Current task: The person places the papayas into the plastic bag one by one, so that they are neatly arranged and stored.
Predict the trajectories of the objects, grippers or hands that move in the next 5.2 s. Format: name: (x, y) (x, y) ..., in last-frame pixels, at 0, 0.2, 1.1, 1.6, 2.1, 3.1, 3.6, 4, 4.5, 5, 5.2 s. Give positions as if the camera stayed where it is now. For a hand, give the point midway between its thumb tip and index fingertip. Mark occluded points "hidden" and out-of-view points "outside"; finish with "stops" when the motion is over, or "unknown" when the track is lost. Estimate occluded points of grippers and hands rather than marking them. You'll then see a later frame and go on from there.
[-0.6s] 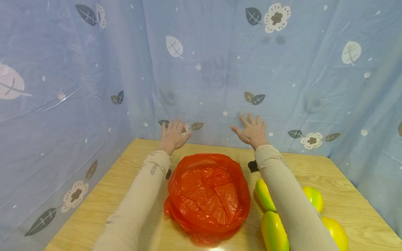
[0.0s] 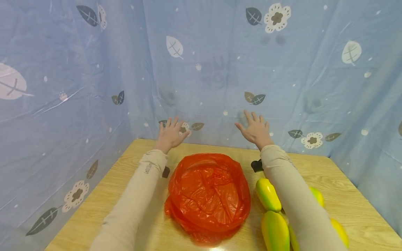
yellow-green papaya: (317, 197) (317, 197) (317, 197) (317, 197) (317, 197) (317, 197) (306, 196) (306, 196) (315, 190) (317, 179) (309, 178)
left hand: (187, 126) (186, 127) (184, 151) (185, 162) stops
right hand: (242, 117) (246, 114) (293, 124) (318, 150) (339, 171) (325, 192) (321, 191) (320, 190) (332, 183) (336, 174) (325, 172)

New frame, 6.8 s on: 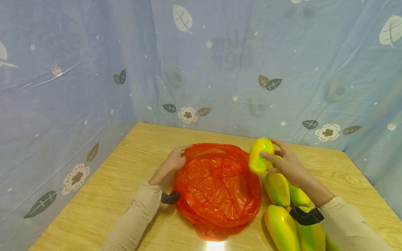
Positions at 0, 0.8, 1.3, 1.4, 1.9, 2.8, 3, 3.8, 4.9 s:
yellow-green papaya: (261, 155) (237, 154) (224, 159) (222, 160) (210, 160) (204, 159) stops
right hand: (268, 146) (243, 145) (229, 149) (226, 150) (216, 152) (210, 152) (209, 152) (212, 148) (260, 136)

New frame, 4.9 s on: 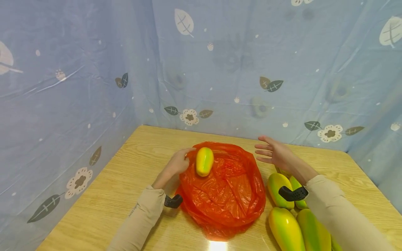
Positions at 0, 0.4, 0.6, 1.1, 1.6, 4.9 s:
right hand: (262, 137) (280, 143) (294, 149) (324, 162) (347, 184) unknown

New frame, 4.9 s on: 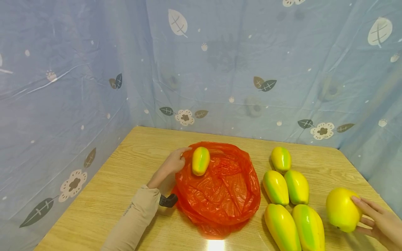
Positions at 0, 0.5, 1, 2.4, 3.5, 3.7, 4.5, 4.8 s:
yellow papaya: hidden hidden (318, 174) (272, 159) (242, 161) (238, 162) (222, 162) (220, 160)

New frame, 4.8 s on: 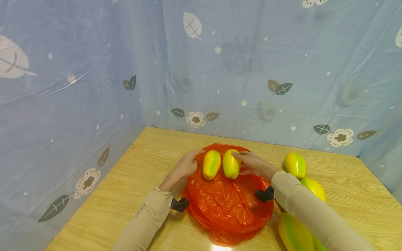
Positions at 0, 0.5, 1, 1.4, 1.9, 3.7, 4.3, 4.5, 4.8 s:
right hand: (237, 154) (234, 156) (236, 154) (241, 152) (258, 140) (328, 153) (315, 159) (313, 161) (308, 162)

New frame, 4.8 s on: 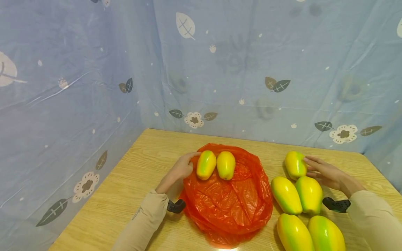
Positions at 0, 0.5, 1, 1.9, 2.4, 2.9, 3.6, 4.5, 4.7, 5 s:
yellow-green papaya: (296, 165) (296, 164) (301, 166) (321, 157) (315, 152) (300, 153) (278, 158) (254, 166) (249, 167) (244, 171)
right hand: (309, 160) (307, 161) (313, 162) (337, 153) (332, 147) (315, 146) (290, 150) (265, 157) (260, 157) (255, 160)

